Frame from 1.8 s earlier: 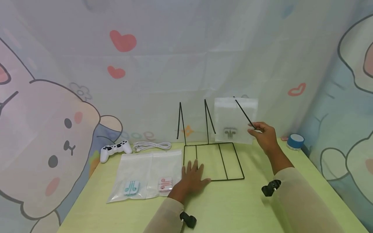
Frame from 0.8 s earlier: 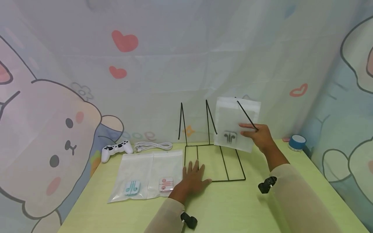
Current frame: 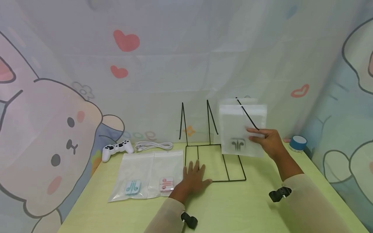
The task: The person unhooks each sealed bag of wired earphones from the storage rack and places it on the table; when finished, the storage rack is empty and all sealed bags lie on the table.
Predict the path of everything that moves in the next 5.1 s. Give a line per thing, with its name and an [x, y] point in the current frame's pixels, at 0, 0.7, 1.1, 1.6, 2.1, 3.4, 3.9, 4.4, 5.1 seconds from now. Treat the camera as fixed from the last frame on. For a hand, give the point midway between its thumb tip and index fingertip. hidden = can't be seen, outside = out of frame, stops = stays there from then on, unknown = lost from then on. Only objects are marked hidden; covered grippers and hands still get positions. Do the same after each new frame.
sealed bag with black earphones: [243, 130] [247, 139] [249, 142] [250, 147] [253, 152] [260, 160] [257, 163] [259, 161] [268, 163]
right hand: [243, 133] [248, 142] [249, 144] [252, 148] [255, 153] [262, 162] [259, 163] [260, 158] [267, 157]

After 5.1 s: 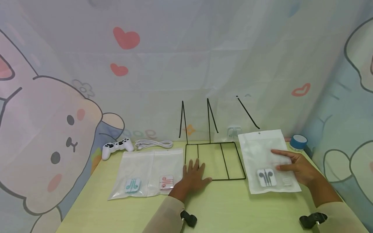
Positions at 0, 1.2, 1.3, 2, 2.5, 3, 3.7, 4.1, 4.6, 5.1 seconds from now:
sealed bag with black earphones: [268, 162] [267, 163] [267, 164] [265, 167] [261, 171] stops
right hand: [267, 156] [265, 158] [264, 158] [263, 158] [268, 157] [261, 151] [249, 137] [242, 133] [239, 131] [236, 130]

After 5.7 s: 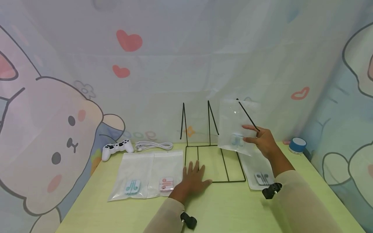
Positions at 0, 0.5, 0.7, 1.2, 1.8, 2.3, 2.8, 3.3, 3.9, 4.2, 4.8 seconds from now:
sealed bag with light blue earphones: [239, 126] [242, 129] [243, 130] [246, 134] [251, 140] [254, 145] [255, 149] [260, 153] [263, 155] [264, 156] [265, 160]
right hand: [238, 132] [242, 133] [243, 133] [247, 137] [251, 142] [255, 147] [257, 150] [262, 153] [265, 157] [265, 158] [267, 160]

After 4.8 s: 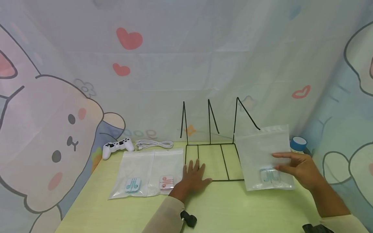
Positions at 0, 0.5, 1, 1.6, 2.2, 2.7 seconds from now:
sealed bag with light blue earphones: [266, 159] [271, 158] [281, 160] [289, 162] [295, 168] [298, 172]
right hand: [267, 159] [272, 156] [280, 156] [286, 158] [291, 161] [292, 164]

